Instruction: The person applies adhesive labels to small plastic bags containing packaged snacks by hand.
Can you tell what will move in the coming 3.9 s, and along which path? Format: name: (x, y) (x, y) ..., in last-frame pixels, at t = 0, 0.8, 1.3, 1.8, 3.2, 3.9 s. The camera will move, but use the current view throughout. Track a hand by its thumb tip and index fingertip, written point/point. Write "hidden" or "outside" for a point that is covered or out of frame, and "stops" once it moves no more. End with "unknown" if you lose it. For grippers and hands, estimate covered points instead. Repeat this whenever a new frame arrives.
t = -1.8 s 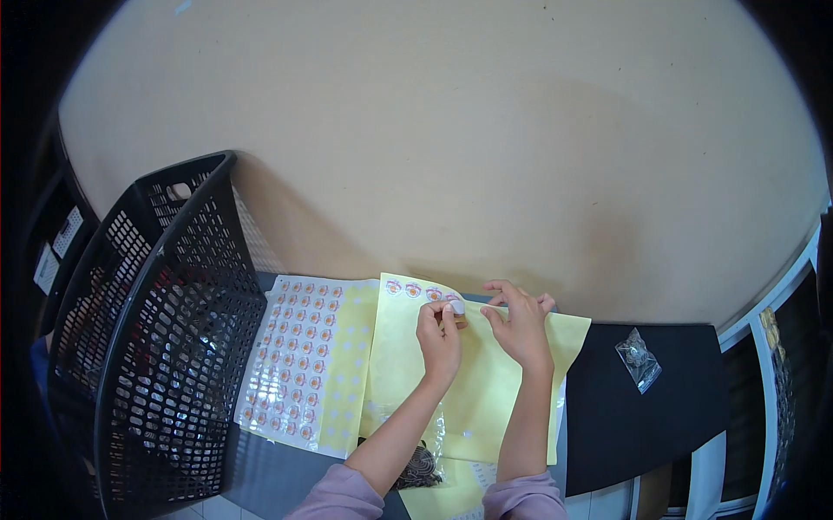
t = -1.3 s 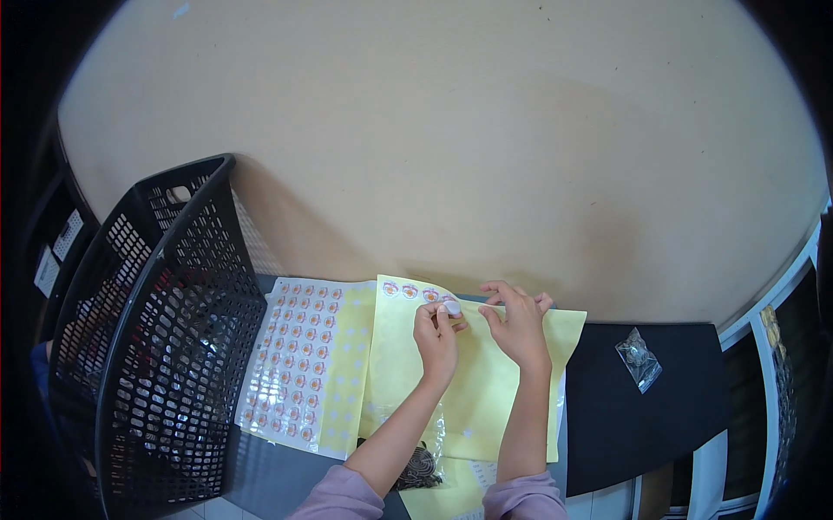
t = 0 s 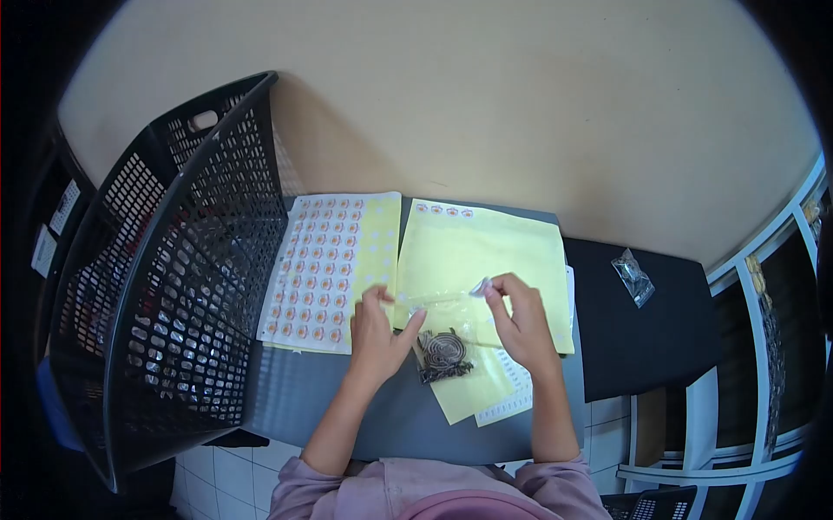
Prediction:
round logo sticker: (480, 287) (455, 332) (440, 333) (454, 346) (656, 445) (699, 409)
clear bag of striped snacks: (441, 341) (436, 329) (434, 329) (450, 343) (651, 440) (697, 407)
left hand: (422, 318)/(383, 287) (438, 351)/(423, 315) (438, 350)/(428, 318) (447, 367)/(443, 330) (659, 426)/(655, 424) (642, 300)/(641, 291)
right hand: (488, 289)/(487, 293) (460, 333)/(468, 329) (444, 333)/(455, 327) (455, 342)/(485, 318) (651, 456)/(673, 433) (695, 413)/(702, 409)

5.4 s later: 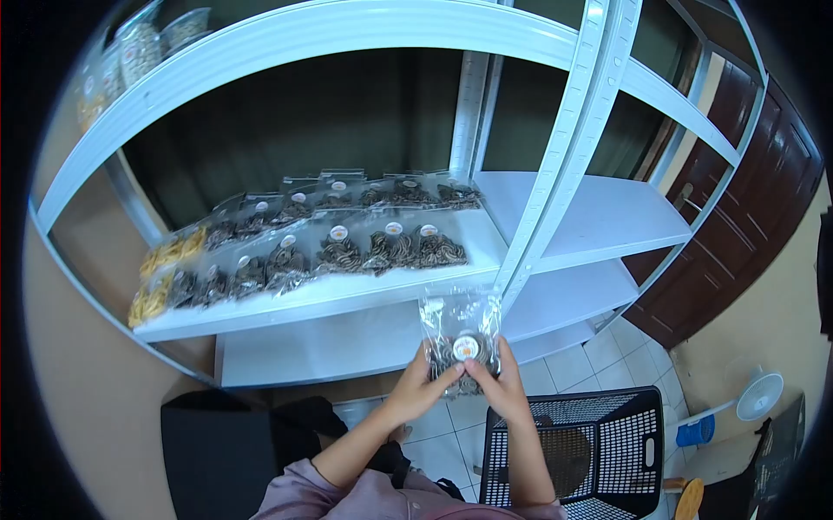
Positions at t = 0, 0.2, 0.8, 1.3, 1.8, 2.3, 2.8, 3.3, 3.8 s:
round logo sticker: (466, 348) (472, 247) (492, 216) (492, 220) (487, 217) (490, 199) hidden hidden hidden
clear bag of striped snacks: (462, 343) (466, 244) (492, 228) (491, 230) (487, 231) (490, 208) hidden hidden hidden
clear bag of striped snacks: (449, 341) (451, 238) hidden hidden hidden hidden hidden hidden hidden
left hand: (460, 368)/(451, 338) (464, 267)/(445, 233) (494, 228)/(461, 187) (497, 234)/(470, 202) (493, 225)/(463, 197) (483, 215)/(473, 190) (501, 468)/(528, 445) outside outside
right hand: (468, 360)/(478, 337) (471, 259)/(487, 236) (540, 280)/(562, 267) (530, 286)/(547, 277) (555, 381)/(493, 406) (514, 363)/(525, 356) (505, 501)/(513, 496) outside outside

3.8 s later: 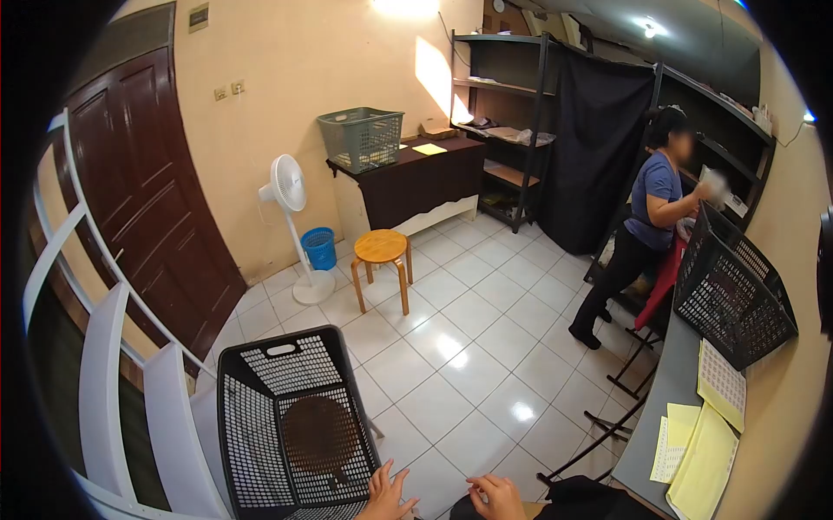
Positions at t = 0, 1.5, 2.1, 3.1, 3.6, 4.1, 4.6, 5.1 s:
clear bag of striped snacks: hidden hidden hidden (700, 294) (741, 215) (750, 305) (722, 339) (726, 331)
left hand: (416, 502)/(405, 471) (619, 339)/(624, 320) (646, 335)/(650, 321) (637, 290)/(636, 278) (647, 301)/(647, 307) (710, 311)/(720, 306) (719, 343)/(722, 343) (726, 334)/(733, 330)
right hand: (476, 490)/(473, 482) (671, 378)/(672, 371) (769, 245)/(768, 235) (693, 288)/(688, 292) (749, 216)/(746, 209) (755, 313)/(755, 300) (752, 330)/(762, 324) (739, 334)/(737, 336)

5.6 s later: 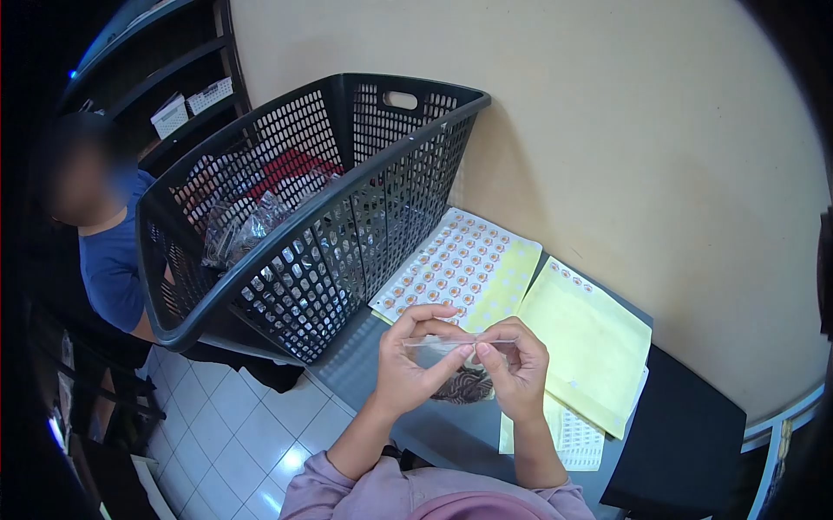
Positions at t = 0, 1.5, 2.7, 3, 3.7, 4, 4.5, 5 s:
clear bag of striped snacks: (459, 369) (477, 353) (386, 400) (407, 374) (427, 365) stops
left hand: (466, 350)/(447, 312) (474, 336)/(448, 298) (390, 433)/(402, 386) (404, 386)/(405, 358) (416, 368)/(415, 349) stops
right hand: (478, 346)/(480, 340) (501, 334)/(500, 331) (410, 402)/(398, 384) (494, 383)/(501, 365) (591, 309)/(598, 299) (581, 352)/(579, 344) (568, 448)/(585, 436) (558, 444)/(585, 435)

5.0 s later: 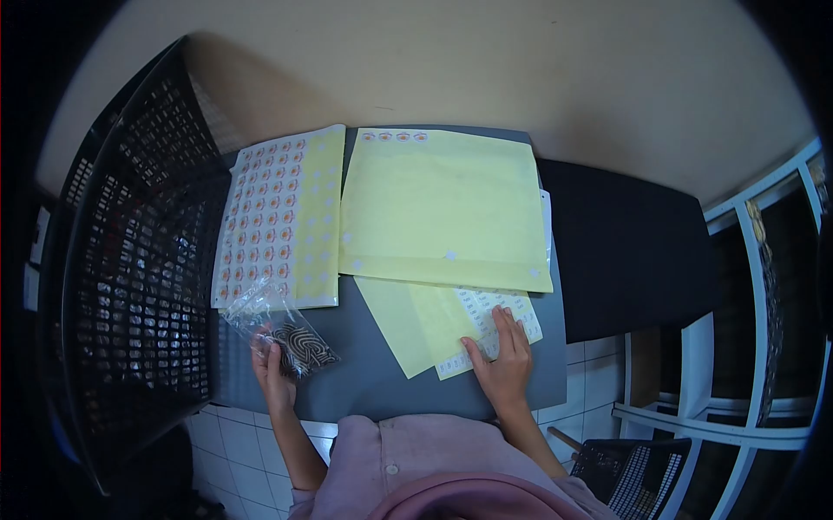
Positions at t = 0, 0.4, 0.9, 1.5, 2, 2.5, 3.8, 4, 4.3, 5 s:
clear bag of striped snacks: (282, 331) (285, 332) (285, 336) (363, 269) (369, 273) (374, 273) (380, 255) (386, 240) stops
small yellow sheet of white labels: (448, 324) (446, 325) (442, 325) (427, 329) stops
small white label: hidden hidden (484, 334) (400, 313) (339, 312) (340, 320) (337, 229) (345, 220) (343, 220) (351, 221)
left hand: (270, 344)/(264, 324) (274, 343)/(265, 323) (275, 345)/(267, 325) (367, 302)/(332, 247) (390, 324)/(353, 276) (375, 322)/(379, 279) (377, 269)/(348, 225) (378, 245)/(367, 214) (375, 245)/(372, 221) (381, 246)/(377, 224)
right hand: (470, 339)/(497, 313) (479, 336)/(489, 329) (484, 337)/(487, 335) (409, 317)/(410, 314) (347, 330)/(338, 333) (349, 333)/(344, 330) (436, 173)/(438, 158) (422, 150)/(432, 126) (415, 151)/(430, 122) (409, 142)/(420, 126)

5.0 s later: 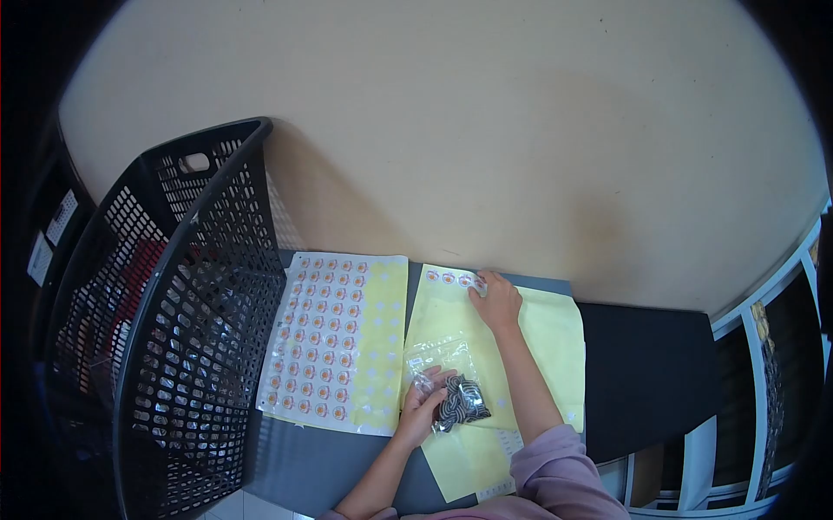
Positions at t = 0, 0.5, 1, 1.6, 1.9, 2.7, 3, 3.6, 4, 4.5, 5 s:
clear bag of striped snacks: (448, 386) (447, 386) (447, 387) (447, 388) (446, 387) (447, 387) (446, 386) (453, 383) (466, 395) (472, 404) (476, 404)
small white label: (415, 363) (415, 358) (420, 360) (418, 361) (417, 360) (418, 359) (417, 359) (413, 369) (431, 376) (439, 383) (446, 386)
round logo sticker: (479, 283) (477, 282) (482, 284) (489, 280) (487, 277) (497, 273) (498, 270) (473, 410) (481, 421) stops
left hand: (443, 392)/(438, 368) (443, 391)/(435, 369) (443, 391)/(432, 369) (442, 391)/(428, 368) (442, 392)/(429, 366) (442, 391)/(428, 367) (442, 390)/(432, 368) (444, 398)/(445, 372) (459, 406)/(467, 386) (464, 413)/(476, 393) (469, 417)/(480, 397)
right hand: (471, 290)/(482, 274) (475, 287)/(481, 288) (477, 286)/(481, 286) (487, 278)/(489, 277) (493, 275)/(494, 274) (503, 270)/(501, 272) (505, 266)/(502, 269) (484, 426)/(476, 420) (492, 438)/(483, 430) (489, 436)/(481, 429) (481, 430)/(484, 430)

